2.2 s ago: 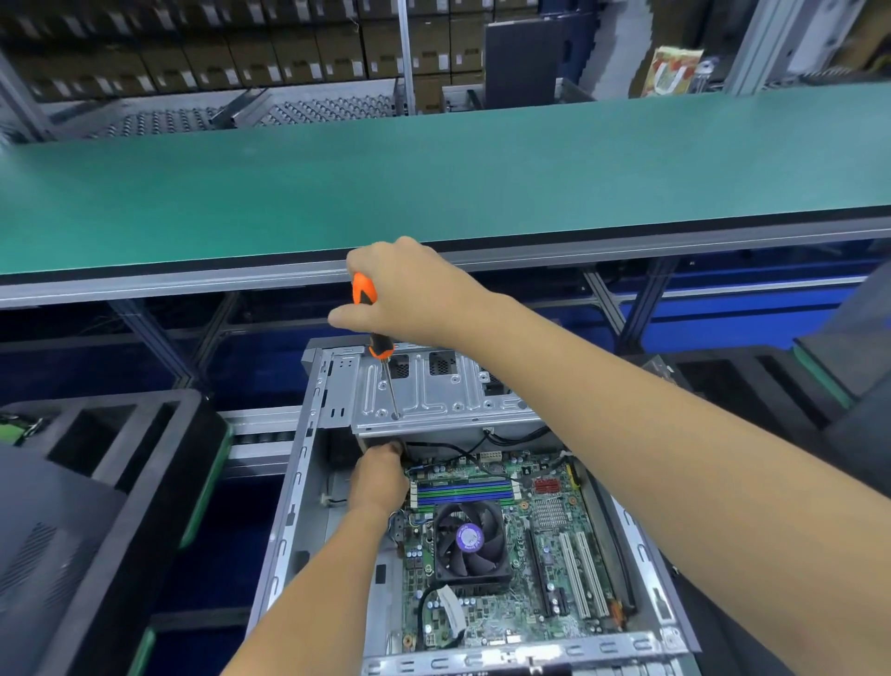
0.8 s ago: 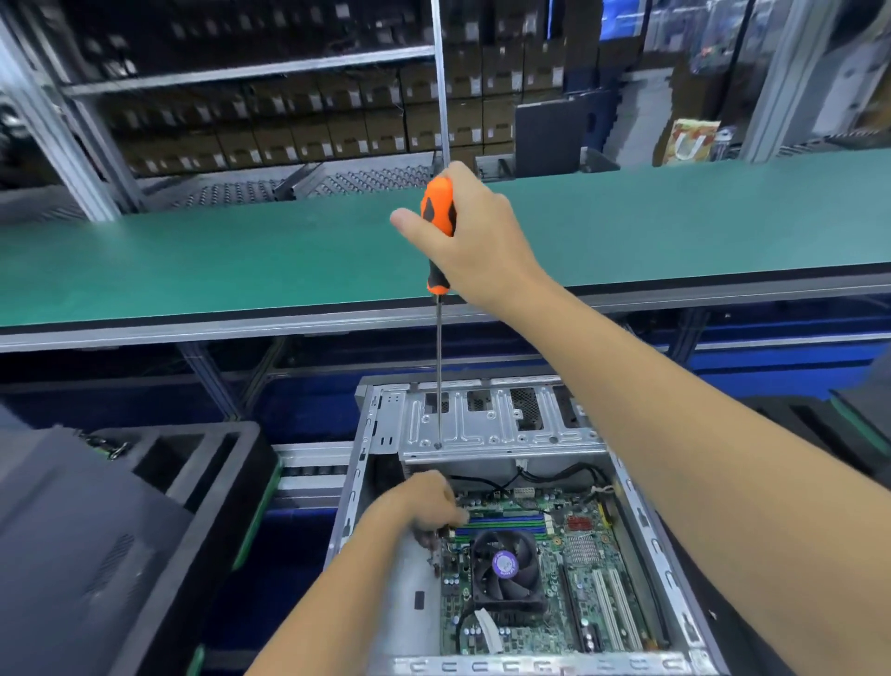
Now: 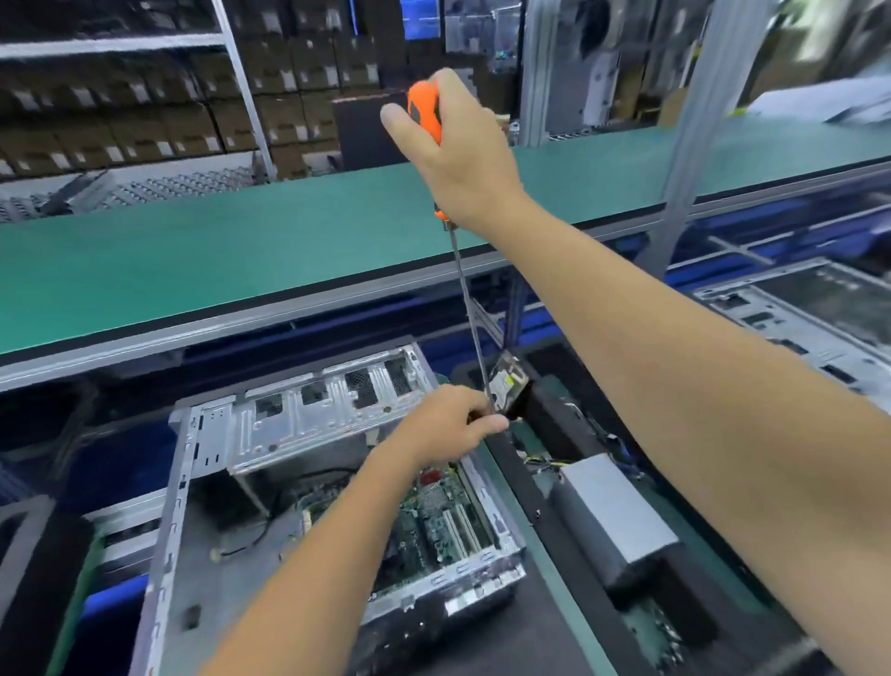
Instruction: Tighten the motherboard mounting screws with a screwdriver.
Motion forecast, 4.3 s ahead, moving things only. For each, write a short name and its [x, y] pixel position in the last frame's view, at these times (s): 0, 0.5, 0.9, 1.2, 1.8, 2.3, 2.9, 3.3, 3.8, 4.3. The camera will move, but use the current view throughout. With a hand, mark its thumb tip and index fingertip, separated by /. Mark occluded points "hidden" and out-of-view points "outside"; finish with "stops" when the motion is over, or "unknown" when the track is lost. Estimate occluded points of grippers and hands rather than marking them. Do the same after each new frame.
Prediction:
orange and black long screwdriver: [448, 224] [538, 336] [539, 379] [532, 399] [534, 293] [416, 270] [316, 311] [313, 311] [319, 306] [321, 301]
small black screw: hidden hidden hidden hidden hidden [356, 468] [286, 507] [299, 504] stops
left hand: [504, 413]/[477, 434] [540, 480]/[538, 478] [538, 497]/[534, 492] [525, 502]/[535, 499] [548, 411]/[554, 421] [351, 446]/[368, 448] [274, 512]/[290, 515] [288, 511]/[303, 512] [283, 510]/[306, 512] [291, 511]/[305, 508]
right hand: [390, 100]/[430, 125] [506, 268]/[529, 279] [507, 319]/[527, 328] [501, 342]/[516, 353] [509, 231]/[531, 244] [421, 176]/[432, 203] [308, 221]/[327, 241] [299, 223]/[319, 245] [313, 218]/[332, 241] [317, 212]/[336, 235]

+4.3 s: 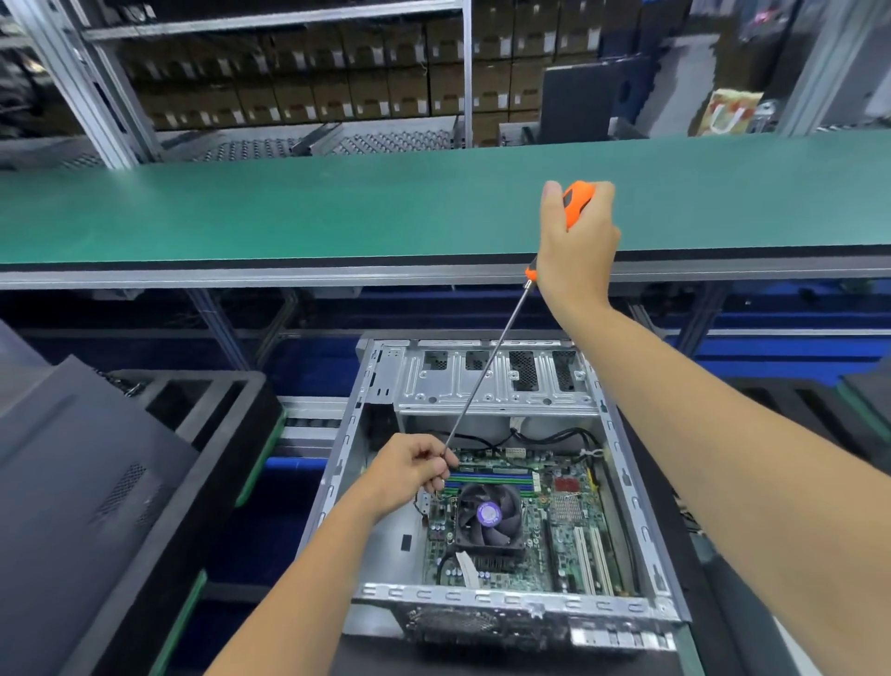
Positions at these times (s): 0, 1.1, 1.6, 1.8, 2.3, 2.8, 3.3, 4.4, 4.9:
orange and black long screwdriver: [532, 276] [445, 297] [415, 353] [415, 358] [409, 366] [410, 366] [413, 369] [430, 372] [429, 375]
left hand: [437, 464]/[451, 467] [439, 459]/[433, 467] [428, 485]/[425, 478] [434, 488]/[425, 474] [437, 489]/[423, 472] [437, 490]/[418, 467] [426, 483]/[424, 478] [439, 496]/[428, 481] [436, 497]/[433, 482]
right hand: [560, 181]/[569, 210] [423, 205]/[451, 221] [371, 291]/[409, 287] [373, 299]/[410, 296] [364, 312]/[398, 308] [365, 314]/[398, 308] [370, 318]/[401, 312] [390, 305]/[426, 303] [394, 314]/[431, 314]

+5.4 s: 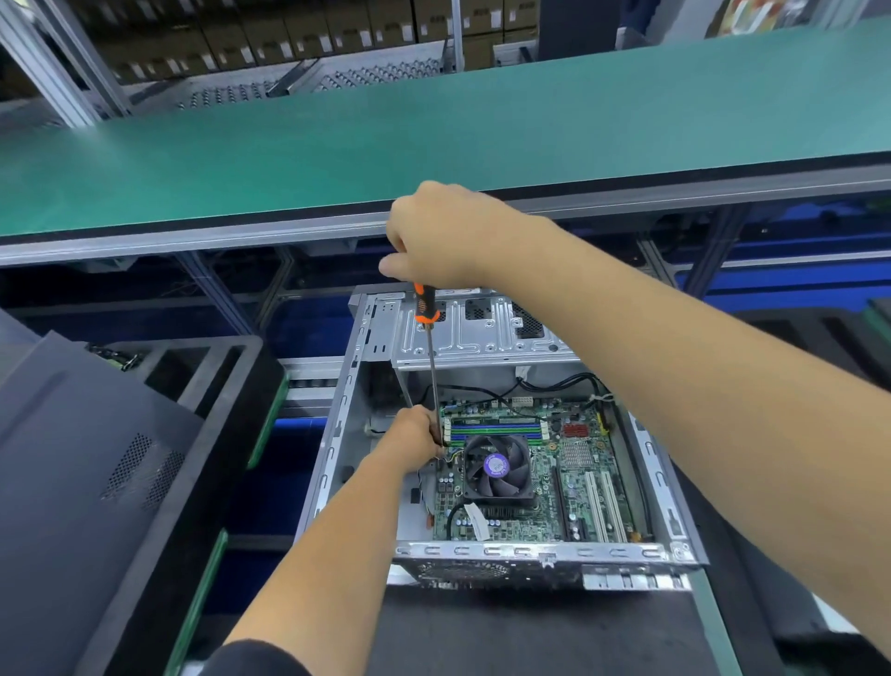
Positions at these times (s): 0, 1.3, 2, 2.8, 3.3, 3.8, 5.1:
orange and black long screwdriver: [427, 321] [426, 322] [432, 319] [430, 326] [435, 321] [423, 332] [451, 307]
thin CPU fan cable with connector: [426, 502] [426, 502] [426, 502] [426, 502] [426, 502] [426, 502] [427, 479]
left hand: [442, 453]/[434, 436] [443, 453]/[438, 443] [442, 450]/[435, 439] [449, 451]/[436, 434] [446, 453]/[436, 436] [447, 444]/[432, 426] [427, 519]/[417, 504]
right hand: [395, 253]/[429, 251] [399, 262]/[418, 267] [397, 256]/[433, 257] [392, 263]/[435, 258] [424, 269]/[426, 266] [395, 288]/[406, 270] [427, 243]/[454, 248]

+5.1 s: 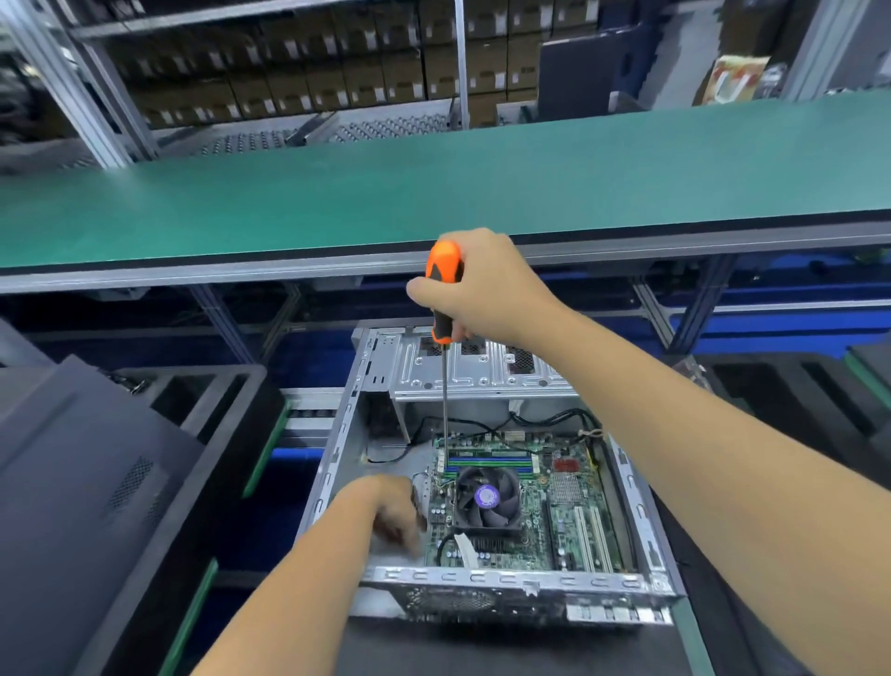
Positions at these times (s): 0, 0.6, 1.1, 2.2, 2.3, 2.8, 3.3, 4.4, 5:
orange and black long screwdriver: [443, 342] [473, 336] [484, 337] [493, 344] [494, 344] [494, 346] [496, 345] [491, 350] [494, 365]
thin CPU fan cable with connector: [418, 507] [427, 471] [430, 471] [433, 479] [435, 479] [433, 477] [435, 477] [431, 469] [435, 478]
left hand: [417, 550]/[408, 535] [440, 489]/[433, 481] [437, 493]/[430, 485] [433, 492]/[434, 489] [432, 489]/[436, 486] [429, 488]/[429, 490] [435, 487]/[422, 486] [431, 482]/[436, 476] [429, 488]/[428, 490]
right hand: [422, 285]/[446, 290] [450, 278]/[478, 286] [461, 278]/[489, 288] [468, 286]/[497, 293] [471, 286]/[500, 293] [470, 289]/[497, 296] [473, 289]/[499, 298] [465, 295]/[495, 302] [470, 310]/[499, 319]

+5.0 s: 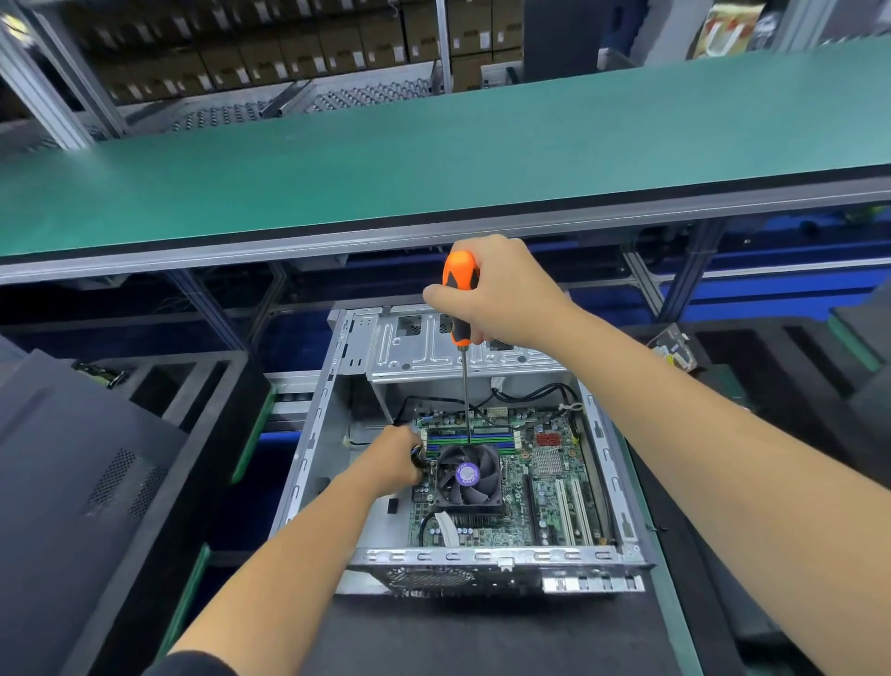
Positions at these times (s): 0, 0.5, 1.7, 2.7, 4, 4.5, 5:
orange and black long screwdriver: [462, 344] [502, 346] [539, 372] stops
right hand: [435, 288]/[466, 297] [461, 278]/[497, 292] [517, 317]/[536, 323] stops

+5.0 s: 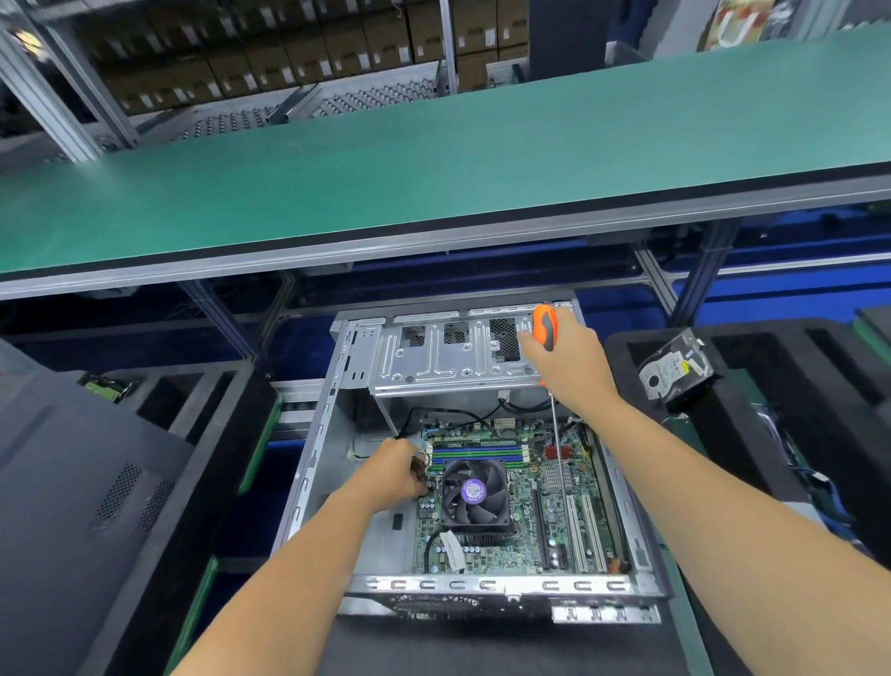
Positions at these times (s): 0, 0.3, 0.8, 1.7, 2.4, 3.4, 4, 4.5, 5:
orange and black long screwdriver: [548, 386] [548, 385] [548, 384] [548, 385] [549, 385] [549, 386] [677, 206] [810, 308] [780, 372]
left hand: [420, 485]/[412, 485] [427, 486]/[407, 478] [422, 486]/[421, 476] [421, 484]/[427, 472] [419, 482]/[424, 480] [413, 487]/[416, 479] [634, 398]/[623, 417] [770, 510]/[740, 504] [690, 551]/[683, 517]
right hand: [524, 329]/[545, 337] [525, 328]/[545, 337] [525, 328]/[544, 332] [525, 328]/[544, 335] [524, 329]/[543, 336] [525, 326]/[545, 339] [672, 73]/[709, 99] [803, 207]/[822, 225] [765, 291]/[791, 307]

